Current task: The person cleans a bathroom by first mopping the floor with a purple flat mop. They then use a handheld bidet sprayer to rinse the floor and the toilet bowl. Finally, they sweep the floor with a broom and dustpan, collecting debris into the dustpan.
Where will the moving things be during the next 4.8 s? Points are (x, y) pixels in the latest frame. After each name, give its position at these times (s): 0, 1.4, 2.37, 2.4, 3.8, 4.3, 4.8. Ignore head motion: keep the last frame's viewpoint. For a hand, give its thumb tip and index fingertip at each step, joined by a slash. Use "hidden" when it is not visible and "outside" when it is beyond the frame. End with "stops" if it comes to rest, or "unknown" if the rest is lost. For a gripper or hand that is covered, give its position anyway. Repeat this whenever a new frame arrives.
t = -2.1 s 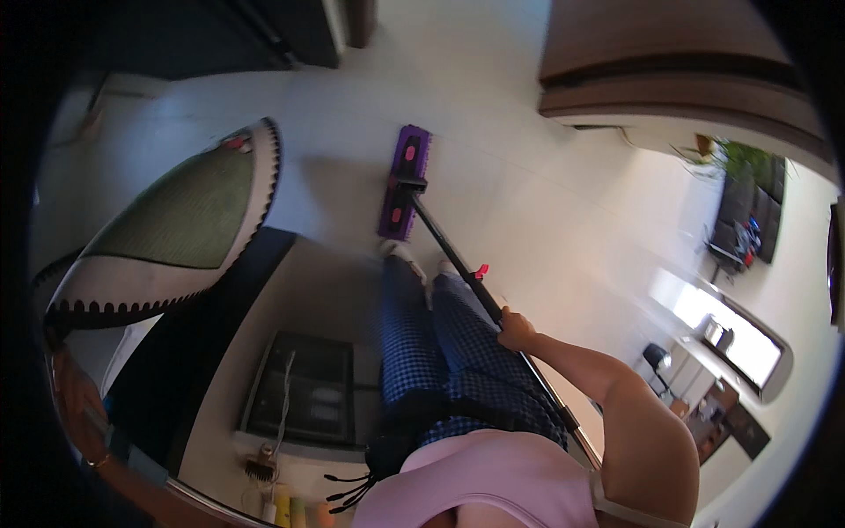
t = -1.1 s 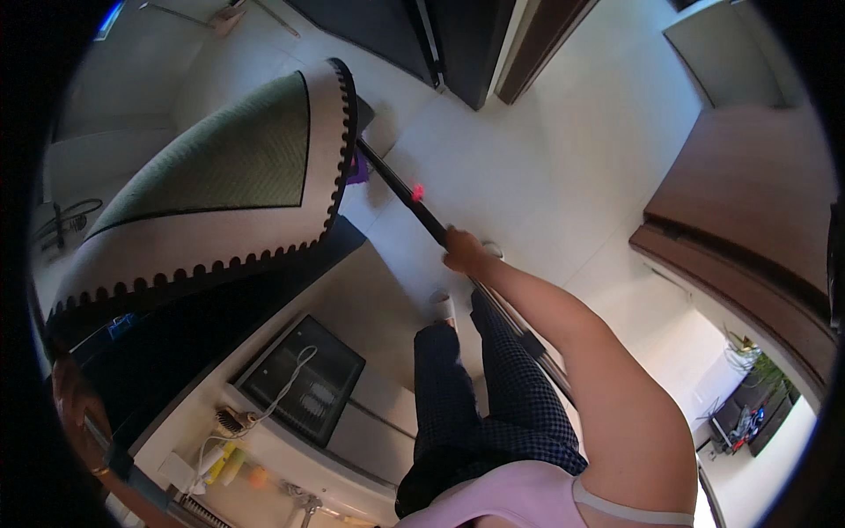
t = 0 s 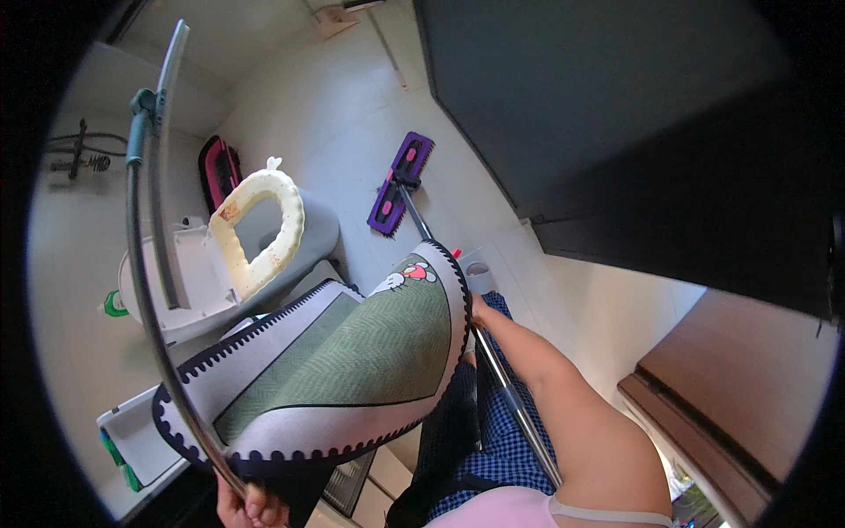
purple flat mop: (442, 257) (435, 182) (404, 197) stops
green Hello Kitty floor mat: (337, 363) (319, 352) (353, 348) (354, 348) (498, 402) (500, 399) (448, 319)
floor squeegee with steel and teal handle: (178, 396) (212, 374) (227, 394) (226, 400) (394, 489) (363, 461) (365, 434)
left hand: (219, 440)/(243, 451) (229, 442)/(240, 447) (230, 439)/(244, 454) (232, 442)/(245, 458) (382, 488)/(398, 503) (355, 457)/(367, 472) (358, 437)/(370, 429)
right hand: (452, 295)/(448, 298) (456, 152)/(461, 150) (429, 306)/(450, 304) (438, 324)/(461, 325) (607, 384)/(605, 372) (601, 443)/(611, 427) (480, 404)/(482, 400)

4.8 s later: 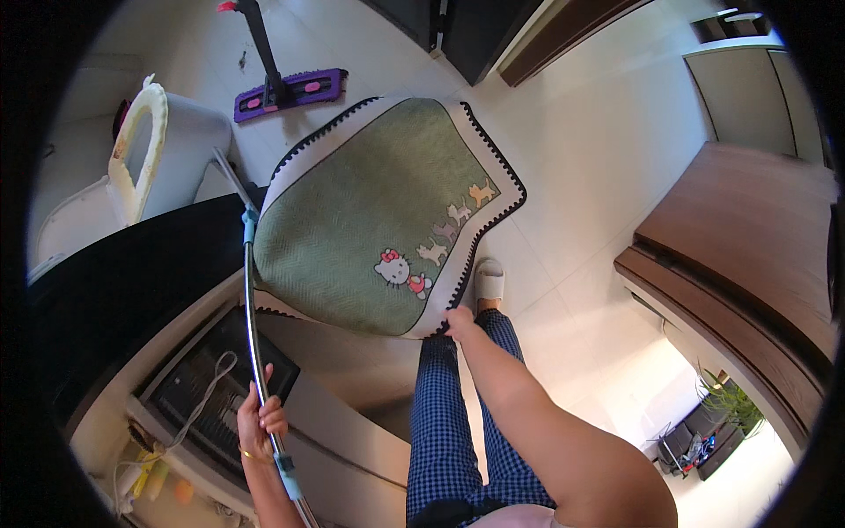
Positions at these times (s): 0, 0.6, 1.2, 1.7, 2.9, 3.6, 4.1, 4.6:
purple flat mop: (251, 13) (251, 13) (251, 13) (251, 13) (251, 13) (251, 13) (178, 55) (180, 95)
green Hello Kitty floor mat: (376, 218) (399, 210) (401, 210) (402, 214) (373, 231) stops
floor squeegee with steel and teal handle: (259, 376) (296, 340) (290, 327) (283, 339) (295, 429) (215, 346) (136, 313) (104, 287)
left hand: (249, 382)/(265, 367) (293, 350)/(303, 343) (288, 331)/(298, 329) (279, 338)/(290, 336) (293, 432)/(297, 431) (208, 336)/(211, 332) (133, 320)/(136, 298) (101, 295)/(105, 272)
right hand: (442, 315)/(445, 309) (491, 190)/(496, 177) (503, 173)/(512, 172) (526, 192)/(535, 195) (574, 275)/(576, 272) outside outside (163, 40)/(167, 36)

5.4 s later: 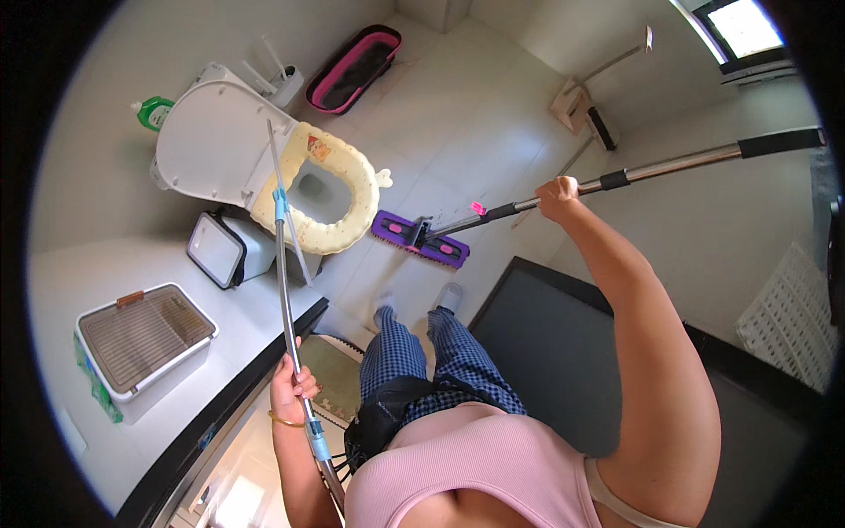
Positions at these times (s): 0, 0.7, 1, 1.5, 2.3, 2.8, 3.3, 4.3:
purple flat mop: (491, 215) (506, 115) (502, 81) (495, 35) (570, 103) (568, 100) (588, 110) (588, 110)
floor squeegee with steel and teal handle: (292, 350) (312, 226) (341, 204) (356, 167) (394, 72) (397, 90) (405, 57) (572, 99)
black-framed bathroom door: (568, 363) (568, 363) (568, 363) (568, 363) (568, 363) (568, 363) (568, 363) (426, 441)
left hand: (285, 354)/(295, 339) (302, 229)/(314, 218) (333, 205)/(342, 198) (350, 168)/(357, 165) (393, 64)/(402, 70) (390, 89)/(389, 95) (395, 53)/(394, 52) (583, 135)/(590, 148)
right hand: (548, 205)/(549, 201) (553, 101)/(553, 100) (543, 61)/(543, 60) (534, 37)/(534, 35) (614, 144)/(613, 138) (592, 106)/(595, 106) (590, 229)/(592, 229) (490, 312)/(492, 317)

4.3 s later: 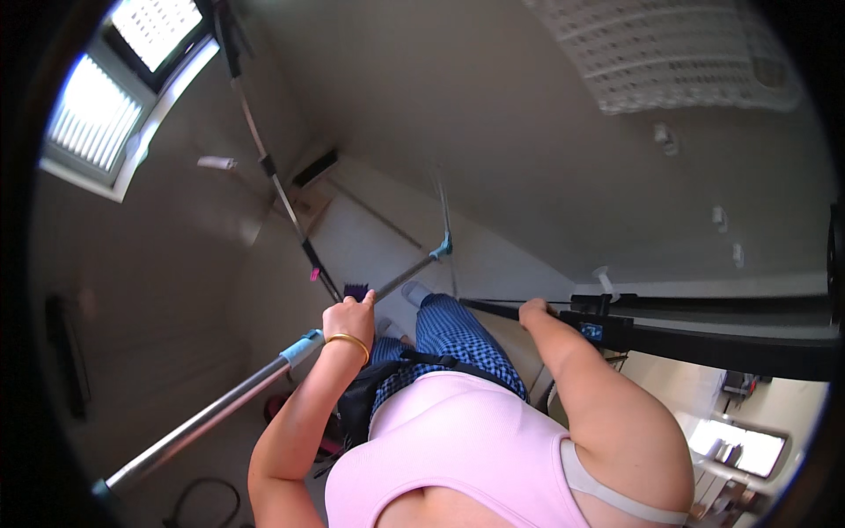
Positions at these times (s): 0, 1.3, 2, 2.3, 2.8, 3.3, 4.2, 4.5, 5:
purple flat mop: (312, 256) (312, 256) (312, 256) (312, 256) (312, 256) (312, 256) (312, 256) (312, 256) (270, 350)
floor squeegee with steel and teal handle: (323, 333) (637, 170) (643, 153) (646, 149) (656, 144) (660, 141) (626, 130) (626, 130) hidden
black-framed bathroom door: (634, 337) (733, 369) stops
left hand: (361, 313)/(369, 292) (392, 304)/(403, 295) (376, 315)/(377, 303) (378, 315)/(377, 303) (373, 320)/(373, 307) (378, 320)/(378, 309) (343, 357)/(334, 345) (329, 371)/(321, 363) (306, 347)/(330, 337)
right hand: (531, 327)/(534, 318) (649, 152)/(640, 159) (665, 141)/(660, 155) (668, 146)/(667, 150) (674, 130)/(684, 138) (680, 123)/(687, 141) (333, 169)/(333, 158) (234, 150)/(259, 127) (169, 227)/(193, 230)

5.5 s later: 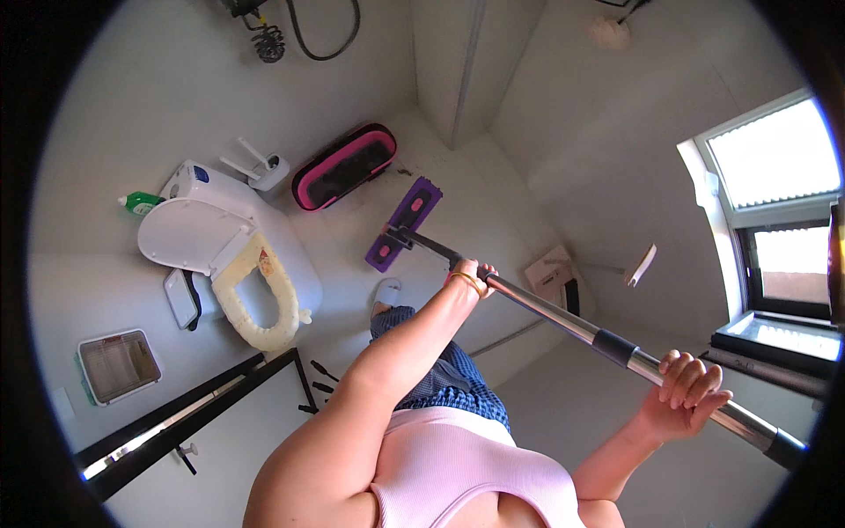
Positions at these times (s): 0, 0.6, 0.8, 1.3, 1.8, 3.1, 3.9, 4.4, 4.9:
purple flat mop: (473, 269) (377, 184) (375, 181) (385, 176) (349, 187) (365, 183) (360, 178) (361, 194) (399, 223)
left hand: (471, 260)/(480, 263) (380, 168)/(382, 172) (380, 167)/(379, 171) (399, 169)/(397, 169) (360, 179)/(362, 181) (378, 184)/(378, 184) (364, 162)/(353, 172) (366, 181)/(356, 192) (391, 213)/(387, 218)
right hand: (729, 396)/(693, 404) (450, 116)/(453, 146) (404, 86)/(406, 113) (413, 73)/(420, 101) (350, 96)/(355, 120) (341, 71)/(348, 91) (281, 140)/(318, 144) (354, 286)/(386, 268) (568, 302)/(541, 316)

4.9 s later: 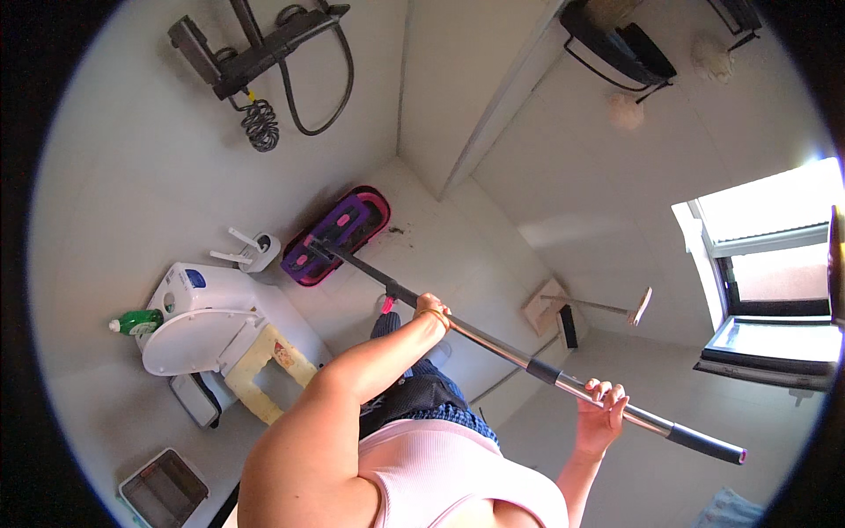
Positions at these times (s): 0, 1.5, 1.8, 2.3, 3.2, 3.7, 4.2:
purple flat mop: (400, 293) (413, 316) (414, 338) (425, 364) (424, 358) (429, 371) (473, 389)
left hand: (400, 293)/(398, 299) (437, 338)/(430, 341) (441, 362)/(432, 367) (456, 387)/(441, 393) (393, 323)/(414, 332) (399, 336)/(420, 346) (434, 357)/(458, 366)
right hand: (619, 391)/(599, 401) (551, 420)/(544, 424) (540, 457)/(536, 459) (540, 489)/(536, 490) (534, 498)/(520, 509) (531, 514)/(533, 516) (541, 486)/(563, 467)

